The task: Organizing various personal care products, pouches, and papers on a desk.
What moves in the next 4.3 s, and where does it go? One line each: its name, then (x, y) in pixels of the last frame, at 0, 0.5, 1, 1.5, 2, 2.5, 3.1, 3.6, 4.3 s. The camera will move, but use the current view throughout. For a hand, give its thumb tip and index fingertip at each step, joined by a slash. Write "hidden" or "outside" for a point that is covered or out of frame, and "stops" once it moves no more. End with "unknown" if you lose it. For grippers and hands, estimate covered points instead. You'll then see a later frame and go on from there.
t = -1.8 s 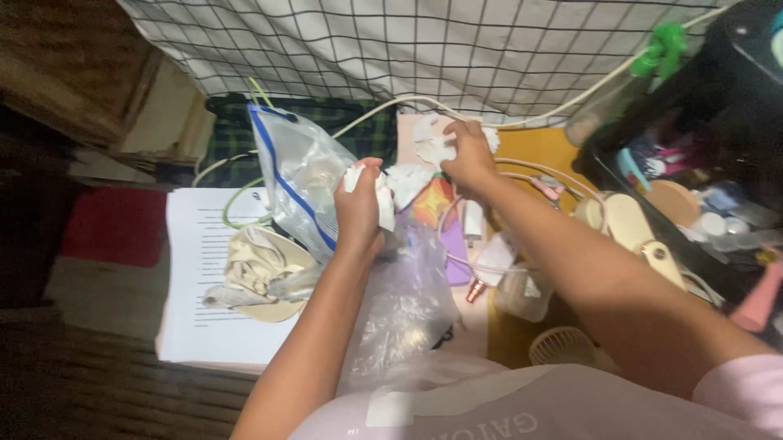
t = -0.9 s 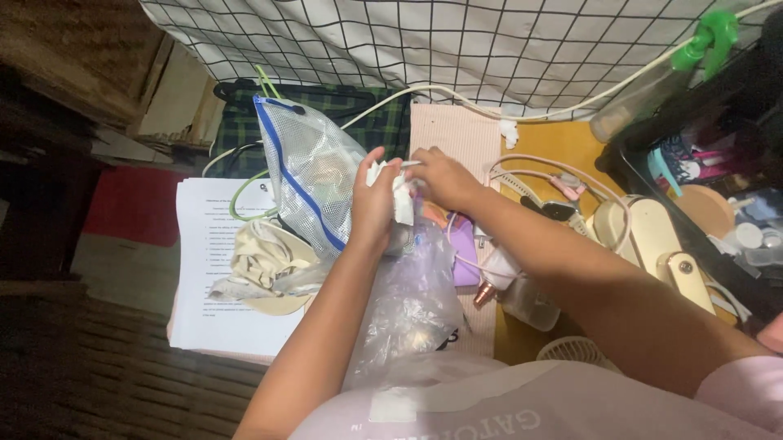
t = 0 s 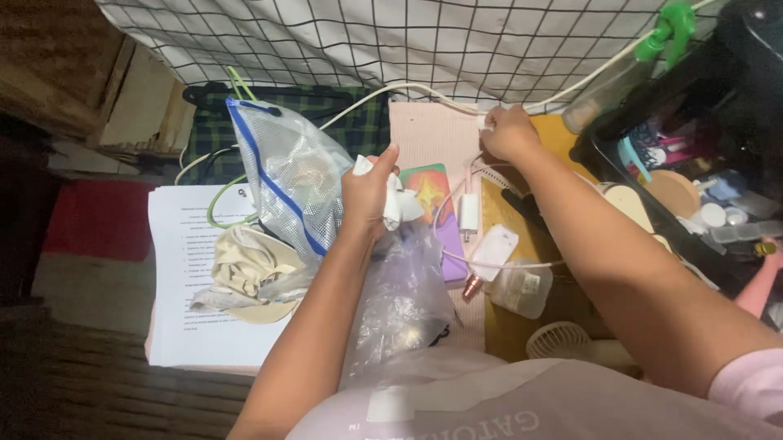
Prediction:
wad of crumpled white tissues: (391, 198) (406, 192) (478, 210) (557, 237) (644, 306) hidden hidden hidden (539, 307)
small white tissue scrap: (485, 120) (425, 134) hidden hidden hidden hidden hidden hidden hidden
small clear plastic container: (522, 288) (522, 288) (522, 288) (522, 288) (597, 300) (591, 246) (571, 249) (557, 252) (557, 252)
mesh pouch with blue zipper: (291, 171) (291, 171) (291, 171) (291, 171) (291, 171) (291, 171) (291, 171) (338, 179) (596, 138)
left hand: (395, 150)/(394, 163) (395, 142)/(406, 141) (462, 163)/(475, 181) (521, 204)/(548, 207) (599, 295)/(614, 285) (569, 275)/(624, 262) (469, 217)/(486, 186) (307, 181)/(301, 192) (537, 106)/(540, 117)
right hand: (480, 134)/(487, 118) (430, 148)/(436, 131) (476, 218)/(494, 195) (574, 233)/(559, 234) (637, 277)/(617, 295) (546, 307)/(559, 296) (520, 261)/(530, 254) (370, 250)/(390, 217) (696, 137)/(691, 156)

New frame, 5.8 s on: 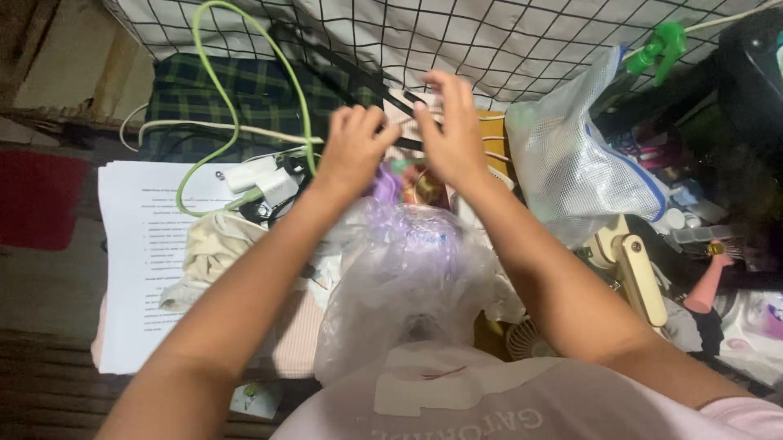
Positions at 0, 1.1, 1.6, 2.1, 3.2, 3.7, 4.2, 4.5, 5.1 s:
black plastic hanger: (389, 108) (430, 229) (482, 229) stops
stack of white printed papers: (153, 263) (153, 263) (153, 263) (176, 266) (166, 202) (251, 218) (9, 163) (32, 176) (23, 166)
clear plastic bag: (410, 279) (410, 279) (390, 291) (404, 284) (407, 272) stops
left hand: (380, 142)/(394, 128) (320, 202)/(320, 186) (332, 229)/(333, 224) (149, 233)/(99, 225) (200, 216)/(207, 178) (221, 190)/(197, 146) (30, 190)/(17, 184) (32, 213)/(11, 211) (22, 220)/outside
right hand: (416, 110)/(427, 83) (505, 277)/(496, 266) (423, 335)/(401, 328) (419, 278)/(424, 274) (228, 210)/(214, 182) (318, 206)/(322, 181) (144, 162)/(158, 144) (166, 186)/(165, 156) (184, 187)/(184, 139)

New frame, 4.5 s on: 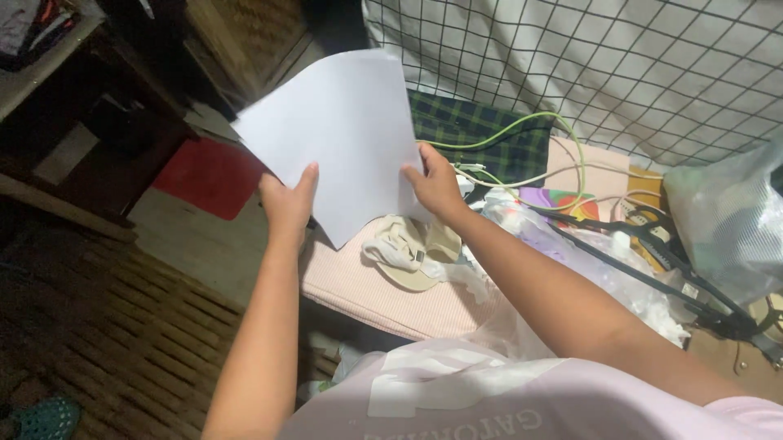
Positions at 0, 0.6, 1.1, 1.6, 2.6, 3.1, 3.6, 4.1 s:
stack of white printed papers: (340, 141) (356, 130) (547, 210) (679, 289) outside outside outside outside
left hand: (314, 168)/(294, 164) (321, 168)/(296, 134) (486, 204)/(480, 162) (596, 272)/(609, 229) outside outside outside outside
right hand: (399, 171)/(402, 150) (416, 173)/(424, 140) (574, 251)/(598, 209) (681, 340)/(717, 315) outside outside outside outside

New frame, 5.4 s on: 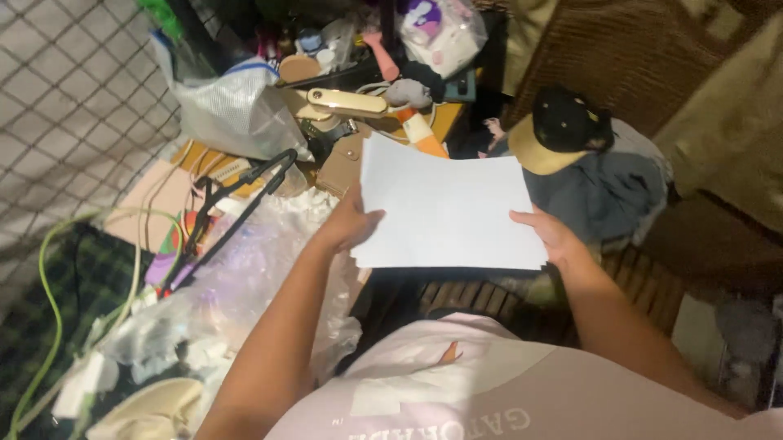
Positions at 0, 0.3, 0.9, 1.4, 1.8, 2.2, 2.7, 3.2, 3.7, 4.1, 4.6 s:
stack of white printed papers: (448, 208) (467, 216) (453, 267) (394, 300) (377, 295) (357, 305) (355, 289) (368, 274) hidden hidden hidden
left hand: (382, 212)/(371, 180) (407, 239)/(402, 221) (402, 310)/(398, 306) (332, 314)/(321, 308) (329, 315)/(318, 305) (343, 315)/(334, 305) (335, 324)/(317, 316) (325, 301)/(318, 297) (338, 291)/(341, 285) (340, 290)/(341, 285) (342, 283)/(339, 272)
right hand: (510, 212)/(499, 199) (523, 209)/(507, 200) (500, 244)/(490, 245) (428, 267)/(420, 264) (394, 278)/(389, 280) (359, 283)/(348, 283) (367, 261)/(364, 261) (388, 261)/(384, 256) (366, 233)/(354, 231) (366, 229)/(355, 221) (364, 252)/(357, 248)

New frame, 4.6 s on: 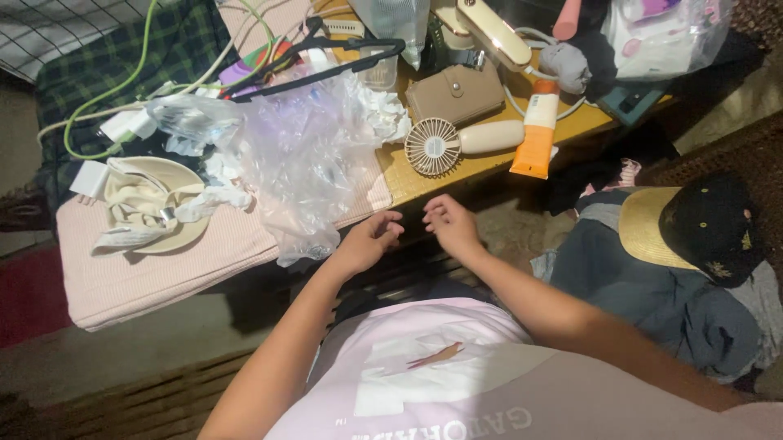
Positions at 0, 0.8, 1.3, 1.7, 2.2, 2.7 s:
clear plastic bag: (300, 159) (240, 188) (147, 166) (136, 109) (133, 95) (138, 98)
left hand: (397, 232)/(400, 219) (224, 220)/(221, 178) (127, 190)/(63, 111) (9, 165)/outside (29, 176)/(37, 152) (33, 150)/(11, 118)
right hand: (434, 214)/(430, 206) (233, 224)/(209, 172) (120, 156)/(106, 116) (224, 48)/(210, 32) (239, 52)/(206, 16) (236, 116)/(206, 69)

